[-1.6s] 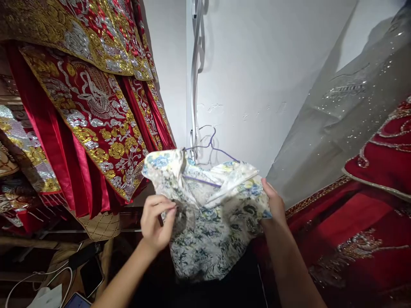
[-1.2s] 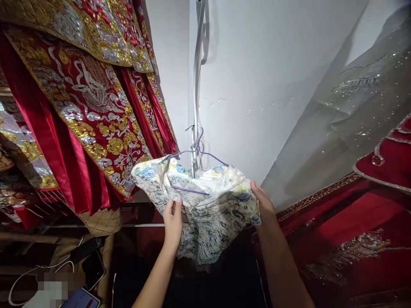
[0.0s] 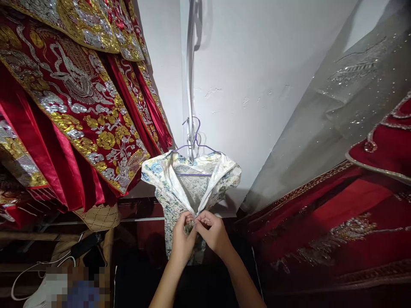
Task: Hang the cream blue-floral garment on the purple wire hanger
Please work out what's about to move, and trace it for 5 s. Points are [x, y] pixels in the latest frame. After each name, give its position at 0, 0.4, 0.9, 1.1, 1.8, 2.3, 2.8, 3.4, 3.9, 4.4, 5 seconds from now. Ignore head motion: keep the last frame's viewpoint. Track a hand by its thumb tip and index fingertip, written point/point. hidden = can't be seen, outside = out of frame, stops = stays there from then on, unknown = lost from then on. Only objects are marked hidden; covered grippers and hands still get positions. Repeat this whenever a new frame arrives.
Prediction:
cream blue-floral garment: [191, 195] [198, 195] [200, 201] [199, 196] [189, 193] [191, 227] [192, 217] [189, 208] [203, 202] [210, 201] [208, 199]
purple wire hanger: [194, 151] [194, 151] [194, 151] [194, 151] [194, 151] [194, 151] [194, 151] [194, 151] [202, 156] [200, 152] [199, 150]
left hand: [196, 221]/[194, 217] [204, 229]/[203, 236] [194, 171]/[197, 163] [197, 156]/[197, 161] [154, 177]/[155, 183] [198, 192]/[201, 181] [175, 205]/[173, 212] [162, 167]/[166, 167] [162, 158]/[168, 158] [170, 160]/[170, 147] [183, 162]/[185, 154]
right hand: [196, 221]/[199, 226] [205, 174]/[205, 178] [204, 166]/[202, 168] [201, 167]/[200, 170] [191, 210]/[193, 213] [197, 182]/[184, 196] [197, 170]/[190, 167] [218, 186]/[210, 184] [245, 173]/[242, 166] unknown

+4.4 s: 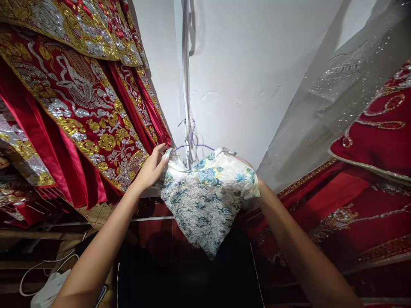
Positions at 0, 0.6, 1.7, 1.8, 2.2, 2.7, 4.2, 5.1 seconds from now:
cream blue-floral garment: [205, 197] [202, 194] [192, 196] [193, 195] [192, 188] [183, 186] [185, 186] [200, 192]
purple wire hanger: [194, 151] [192, 148] [185, 143] [185, 147] stops
left hand: [167, 158]/[167, 146] [179, 160]/[181, 153] [168, 180]/[155, 173] unknown

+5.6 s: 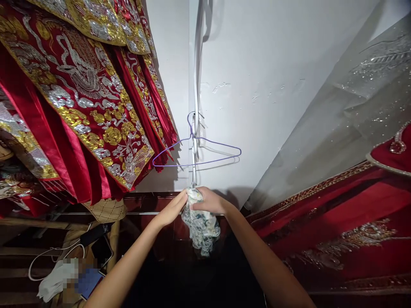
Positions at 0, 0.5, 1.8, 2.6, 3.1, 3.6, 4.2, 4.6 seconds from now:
cream blue-floral garment: [201, 222] [186, 210] [200, 196] [184, 249] [195, 202] [190, 193] [184, 193] [201, 187]
purple wire hanger: [195, 148] [195, 148] [191, 143] [176, 192] [216, 145] [196, 148] stops
left hand: [189, 196]/[197, 197] [159, 196]/[159, 198] [160, 154]/[165, 148] [194, 173]/[203, 183] unknown
right hand: [192, 207]/[189, 200] [207, 174]/[206, 175] [225, 166]/[222, 161] [191, 200]/[192, 169] [222, 175]/[233, 146] [205, 191]/[204, 178] [195, 203]/[196, 214] [198, 184]/[199, 193]

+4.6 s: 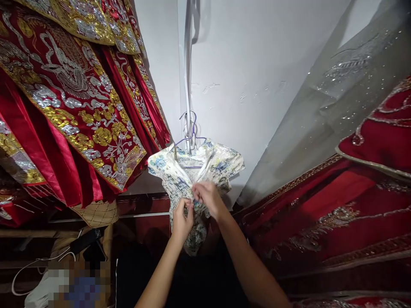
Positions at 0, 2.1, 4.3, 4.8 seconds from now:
cream blue-floral garment: [195, 184] [195, 209] [205, 191] [200, 188]
left hand: [192, 205]/[193, 207] [185, 204]/[184, 209] [166, 147]/[164, 140] [160, 150]/[162, 151]
right hand: [192, 180]/[193, 190] [199, 167]/[195, 160] [239, 161]/[237, 161] unknown

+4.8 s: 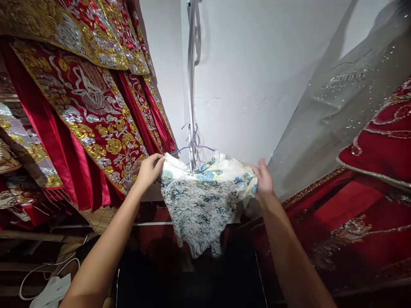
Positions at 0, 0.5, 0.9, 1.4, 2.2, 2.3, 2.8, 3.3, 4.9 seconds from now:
cream blue-floral garment: [202, 197] [200, 217] [182, 223] [190, 194] [189, 193] [184, 193] [179, 195] [195, 192] [204, 226]
purple wire hanger: [196, 151] [182, 163] [174, 182] [189, 133] [188, 153] stops
left hand: [165, 158]/[167, 159] [185, 157]/[191, 153] [173, 176]/[176, 178] [169, 161]/[159, 149] [180, 196]/[180, 198] [179, 197]/[180, 199] [190, 217]/[189, 211] [191, 215]/[191, 218] [195, 209]/[198, 212]

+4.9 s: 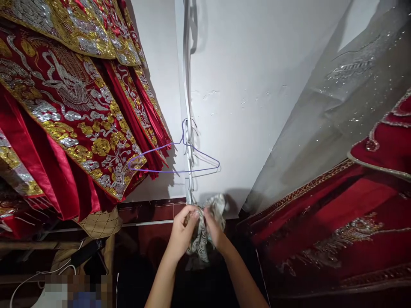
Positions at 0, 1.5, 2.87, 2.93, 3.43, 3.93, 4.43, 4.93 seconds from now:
cream blue-floral garment: [205, 229] [187, 210] [202, 199] [203, 199] [190, 220] [183, 274] [211, 204] [195, 193]
purple wire hanger: [180, 156] [180, 156] [187, 149] [187, 150] [147, 167] [184, 222] [211, 143] [188, 154]
left hand: [195, 212]/[198, 214] [162, 169]/[164, 164] [156, 166]/[150, 166] [157, 165]/[153, 166] [157, 160]/[160, 166] [224, 195]/[236, 205] [149, 158]/[154, 153] [166, 190]/[164, 182]
right hand: [200, 212]/[192, 216] [201, 186]/[195, 186] [249, 158]/[238, 159] [248, 155]/[241, 158] [219, 185]/[197, 203] [211, 182]/[208, 169] [268, 153]/[262, 155] [244, 163]/[238, 167]

